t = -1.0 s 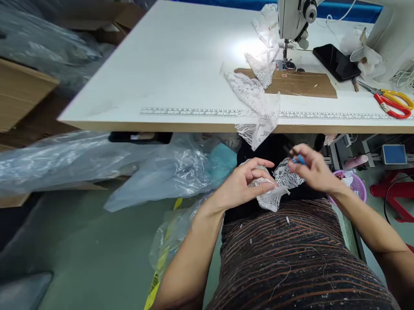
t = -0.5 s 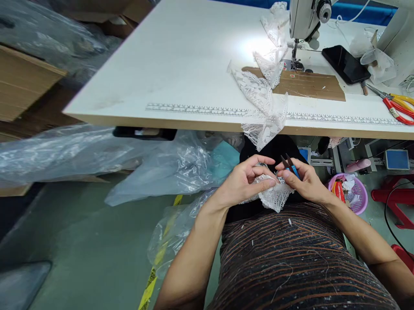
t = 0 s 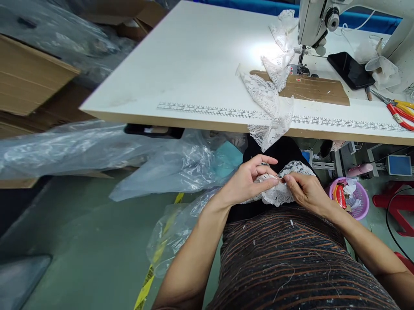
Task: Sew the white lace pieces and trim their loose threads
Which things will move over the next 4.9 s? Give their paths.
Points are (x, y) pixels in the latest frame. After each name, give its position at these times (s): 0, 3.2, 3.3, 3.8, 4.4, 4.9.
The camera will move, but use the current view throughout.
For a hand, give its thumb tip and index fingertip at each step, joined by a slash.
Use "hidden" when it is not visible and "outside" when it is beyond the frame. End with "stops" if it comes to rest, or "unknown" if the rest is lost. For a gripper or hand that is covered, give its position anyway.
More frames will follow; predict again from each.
blue-handled thread snips: (285, 179) (363, 126) (330, 154) (289, 179) (279, 183) (281, 185)
white lace piece: (292, 174) (360, 81) stops
stack of white lace pieces: (275, 193) (256, 182) (256, 182) (256, 185) stops
left hand: (280, 184)/(277, 164) (255, 197)/(258, 194) (256, 194)/(256, 195) (254, 181)/(249, 184) (250, 182)/(251, 183) (248, 181)/(249, 178)
right hand: (282, 177)/(288, 193) (335, 126)/(329, 129) (317, 151)/(305, 157) (283, 181)/(274, 185) (270, 185)/(266, 185) (274, 186)/(269, 187)

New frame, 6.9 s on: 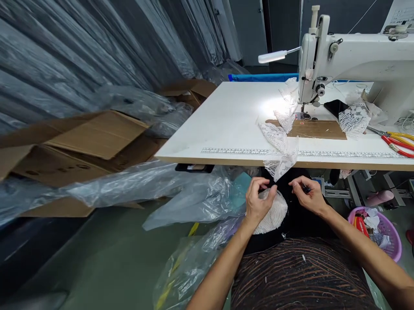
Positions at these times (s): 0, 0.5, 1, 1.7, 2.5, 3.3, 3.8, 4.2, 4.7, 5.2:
blue-handled thread snips: (304, 189) (299, 206) (295, 210) (283, 197) (298, 178) (300, 221) (290, 198) (287, 194) (294, 196) (308, 187)
white lace piece: (280, 150) (272, 179) (269, 171) (266, 167) (276, 173) (277, 215) (275, 213) (276, 211) (277, 211) (296, 197)
left hand: (274, 185)/(270, 183) (269, 212)/(265, 229) (278, 200)/(279, 190) (279, 202)/(280, 202) (279, 201)/(277, 206) (284, 200)/(289, 198) (285, 199)/(283, 201) (284, 198)/(283, 202) (286, 197)/(284, 201) (270, 202)/(269, 195)
right hand: (292, 182)/(288, 188) (281, 203)/(283, 215) (282, 214)/(281, 219) (280, 192)/(284, 208) (289, 178)/(290, 173) (288, 226)/(288, 231) (290, 191)/(289, 208) (284, 188)/(288, 203) (280, 198)/(287, 203) (297, 190)/(301, 196)

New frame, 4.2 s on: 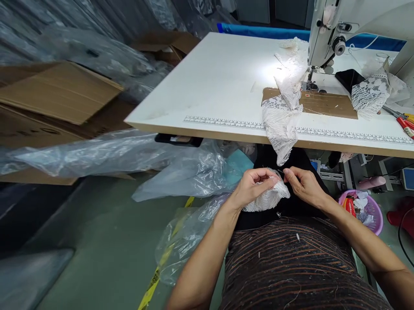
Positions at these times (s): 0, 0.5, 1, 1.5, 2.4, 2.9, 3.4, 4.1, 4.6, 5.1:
blue-handled thread snips: (285, 176) (292, 178) (309, 170) (293, 181) (292, 185) (292, 180) (287, 172) (284, 174) (281, 172) (289, 174)
white lace piece: (272, 193) (272, 192) (294, 180) (276, 192) (270, 196) (273, 194) (265, 191) (256, 191) (254, 192) (261, 188)
left hand: (281, 180)/(279, 183) (284, 179)/(280, 183) (265, 182)/(264, 175) (281, 196)/(276, 197) (281, 188)/(273, 186) (277, 181)/(272, 182) (258, 186)/(258, 182) (278, 208)/(285, 204) (246, 187)/(249, 185) (253, 179)/(252, 169)
right hand: (282, 169)/(284, 185) (277, 180)/(284, 185) (297, 172)/(299, 179) (279, 186)/(275, 186) (279, 187)/(277, 188) (274, 193)/(277, 175) (278, 176)/(279, 178) (274, 180)/(278, 180) (272, 176)/(274, 177) (279, 174)/(279, 169)

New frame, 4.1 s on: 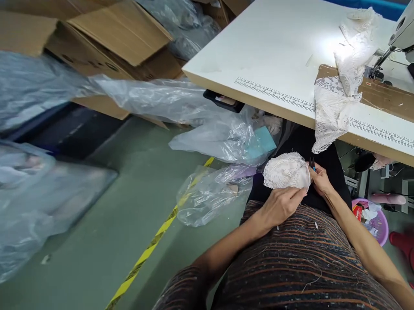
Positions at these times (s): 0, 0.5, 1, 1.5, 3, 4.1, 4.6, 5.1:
blue-handled thread snips: (312, 164) (311, 161) (317, 165) (335, 168) (317, 163) (339, 168) (347, 175) (334, 158)
white lace piece: (287, 171) (288, 172) (294, 170) (312, 177) (312, 177) (312, 177) hidden hidden
white lace piece: (332, 112) (332, 112) (332, 112) (331, 116) (319, 132) (315, 147) (324, 176) (319, 172)
left hand: (302, 194)/(307, 192) (277, 165)/(279, 165) (284, 159)/(284, 149) (316, 147)/(311, 154) (318, 166)/(312, 167) (322, 178)/(320, 186) (339, 169)/(340, 163) (334, 161)/(329, 163)
right hand: (302, 167)/(302, 168) (302, 162)/(300, 164) (307, 163)/(307, 158) (331, 162)/(320, 158) (320, 156)/(314, 173) (327, 160)/(326, 163) (333, 171)/(329, 181) (340, 152)/(329, 169)

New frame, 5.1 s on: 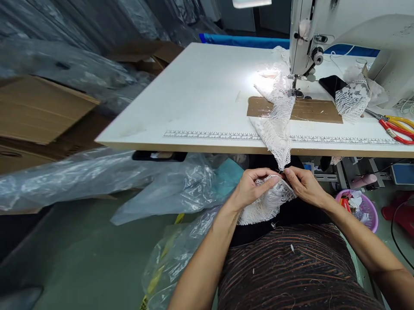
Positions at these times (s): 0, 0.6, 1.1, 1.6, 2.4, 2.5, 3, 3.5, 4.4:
blue-handled thread snips: (283, 175) (280, 176) (286, 191) (279, 200) (286, 195) (281, 180) (283, 185) (283, 185) (296, 158)
white lace piece: (273, 195) (267, 197) (265, 220) (247, 211) (260, 222) (250, 205) (254, 202) (261, 202) (253, 215)
left hand: (282, 179)/(283, 180) (279, 180)/(274, 186) (260, 225)/(257, 218) (245, 205)/(250, 200) (246, 228)/(240, 225) (246, 201)/(241, 202) (246, 203)/(239, 203) (262, 179)/(264, 175) (252, 182)/(257, 169)
right hand: (282, 170)/(285, 185) (278, 174)/(285, 187) (272, 199)/(280, 204) (261, 215)/(258, 197) (268, 201)/(274, 205) (269, 186)/(274, 189) (270, 191)/(276, 190) (275, 186)/(276, 191) (280, 154)/(281, 165)

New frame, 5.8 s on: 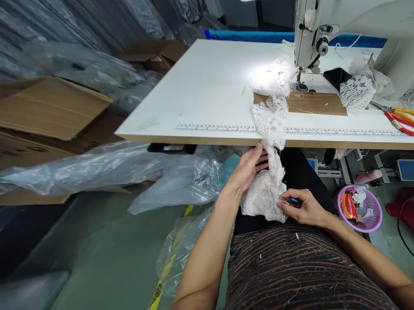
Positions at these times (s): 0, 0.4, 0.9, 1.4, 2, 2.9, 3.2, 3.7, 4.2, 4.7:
blue-handled thread snips: (292, 201) (292, 199) (289, 197) (275, 187) (292, 169) (292, 170) (283, 154) (277, 158) (289, 166) (305, 154)
white lace piece: (274, 179) (269, 189) (269, 195) (263, 186) (272, 162) (274, 174) (273, 170) (270, 176) (275, 185) (288, 167)
left hand: (266, 146)/(268, 151) (261, 174)/(260, 177) (273, 198)/(274, 196) (272, 194)/(271, 193) (269, 181)/(264, 186) (280, 161)/(278, 167) (277, 160)/(279, 160) (277, 161)/(274, 168) (275, 167)/(276, 167) (268, 182)/(268, 173)
right hand: (277, 205)/(278, 208) (277, 205)/(277, 207) (274, 203)/(277, 206) (268, 186)/(276, 200) (284, 168)/(282, 173) (279, 170)/(282, 173) (282, 149)/(282, 165) (276, 155)/(283, 169) (274, 173)/(283, 176) (292, 156)/(295, 162)

